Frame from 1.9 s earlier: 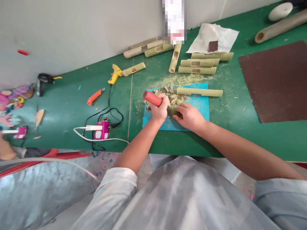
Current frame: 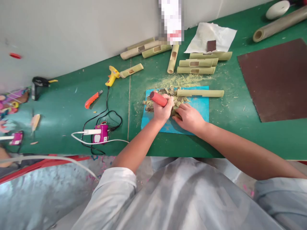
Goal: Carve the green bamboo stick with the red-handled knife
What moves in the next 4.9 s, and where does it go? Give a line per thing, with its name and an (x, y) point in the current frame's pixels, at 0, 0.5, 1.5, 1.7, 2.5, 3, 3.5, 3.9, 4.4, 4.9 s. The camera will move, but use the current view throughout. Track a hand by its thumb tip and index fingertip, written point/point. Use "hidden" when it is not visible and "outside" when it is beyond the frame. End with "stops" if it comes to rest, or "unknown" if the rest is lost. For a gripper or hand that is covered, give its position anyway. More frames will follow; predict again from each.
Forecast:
red-handled carving knife: (160, 100) (162, 103) (161, 101) (160, 101) (163, 100) (160, 101) (159, 104) (158, 109) (160, 102) (162, 102)
left hand: (174, 96)/(171, 105) (175, 98)/(171, 105) (174, 97)/(171, 105) (173, 97)/(171, 104) (176, 101)/(169, 108) (172, 97)/(171, 105) (173, 100)/(170, 107) (174, 103)/(172, 109) (173, 99)/(169, 108) (175, 98)/(171, 107)

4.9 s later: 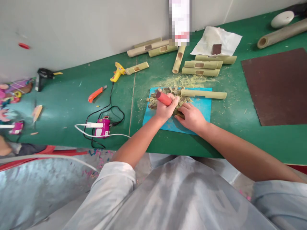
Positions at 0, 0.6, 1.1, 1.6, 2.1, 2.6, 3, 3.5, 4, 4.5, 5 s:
red-handled carving knife: (166, 100) (166, 102) (161, 98) (164, 100) (164, 106) (164, 108) (170, 108) (171, 109) (156, 109) (160, 110) (161, 118)
dark green bamboo stick: (177, 112) (177, 112) (175, 111) (176, 112) (177, 114) (179, 118) (179, 118) (186, 119) (176, 118) (179, 120) (180, 117)
left hand: (179, 97)/(174, 105) (178, 98)/(173, 106) (175, 95)/(170, 104) (178, 97)/(173, 105) (177, 102)/(173, 109) (176, 104)/(174, 111) (183, 105)/(179, 112) (185, 104)/(182, 110) (171, 105)/(172, 107) (175, 108)/(175, 111) (176, 116)/(175, 114)
right hand: (176, 116)/(177, 115) (176, 116)/(177, 115) (175, 116)/(177, 115) (176, 116)/(177, 115) (177, 118)/(179, 117) (192, 127)/(194, 114) (206, 126)/(206, 116) (190, 120)/(188, 118) (187, 117)/(183, 114) (186, 123)/(186, 118) (184, 121)/(181, 115)

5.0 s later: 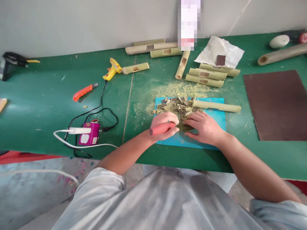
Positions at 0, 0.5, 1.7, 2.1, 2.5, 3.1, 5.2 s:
red-handled carving knife: (164, 128) (160, 128) (166, 129) (169, 128) (168, 126) (168, 130) (164, 136)
dark green bamboo stick: (183, 128) (180, 126) (186, 133) (187, 134) (184, 137) (186, 137) (178, 143)
left hand: (180, 128)/(178, 124) (176, 125)/(175, 122) (182, 134)/(181, 130) (184, 134)/(183, 130) (182, 130)/(183, 129) (183, 132)/(183, 132) (178, 136)/(178, 130)
right hand: (185, 131)/(183, 124) (184, 129)/(182, 123) (189, 132)/(190, 128) stops

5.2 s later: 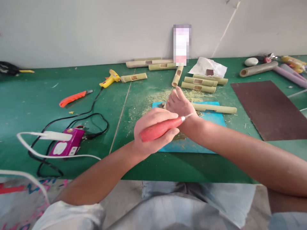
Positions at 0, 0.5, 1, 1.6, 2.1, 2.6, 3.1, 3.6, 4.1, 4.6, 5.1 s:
red-handled carving knife: (164, 128) (167, 135) (170, 146) (170, 159) (167, 146) (148, 121) (159, 115) (162, 128) (163, 129) stops
dark green bamboo stick: (180, 136) (180, 136) (180, 136) (180, 136) (180, 136) (180, 136) (183, 134) (184, 130) (184, 130) (184, 129) (187, 130)
left hand: (180, 129)/(180, 120) (184, 136)/(185, 125) (187, 143)/(187, 131) (191, 157)/(188, 140) (188, 147)/(187, 133) (134, 112)/(159, 109) (166, 116)/(168, 113) (177, 134)/(175, 127) (175, 132)/(179, 128) (181, 134)/(181, 130) (185, 131)/(184, 131)

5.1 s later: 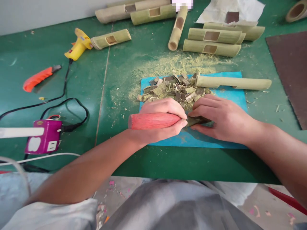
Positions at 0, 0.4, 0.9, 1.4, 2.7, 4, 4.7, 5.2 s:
red-handled carving knife: (157, 121) (148, 126) (148, 125) (155, 121) hidden (152, 122) (153, 123) (139, 121)
dark green bamboo stick: (190, 121) (187, 122) (186, 122) (188, 121) (184, 122) (187, 122) (189, 122) (183, 122)
left hand: (187, 121)/(186, 122) (182, 123)/(178, 129) (183, 129)/(178, 127) (185, 122)/(180, 120) unknown

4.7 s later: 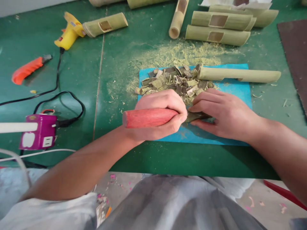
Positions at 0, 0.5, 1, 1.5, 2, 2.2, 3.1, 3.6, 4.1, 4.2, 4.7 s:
red-handled carving knife: (153, 118) (138, 116) (153, 115) (140, 116) (136, 114) (141, 115) (138, 117) (135, 118) (168, 93) (233, 75) (232, 105)
dark green bamboo stick: (191, 117) (185, 117) (191, 117) (184, 117) (184, 117) (185, 117) (185, 117) (183, 118) (183, 118) (183, 118) (183, 121)
left hand: (186, 117)/(186, 122) (180, 111)/(174, 119) (188, 118)/(186, 117) (176, 110)/(174, 119) (172, 107)/(172, 116) (176, 107)/(174, 116) unknown
right hand: (194, 119)/(191, 118) (193, 119)/(190, 117) (193, 120)/(190, 117) (193, 120)/(190, 117) (194, 119)/(190, 117) (194, 119)/(190, 117) (194, 119)/(190, 117) (187, 126)/(177, 107) (182, 97)/(168, 87) (200, 85)/(196, 79) (190, 116)/(195, 108)

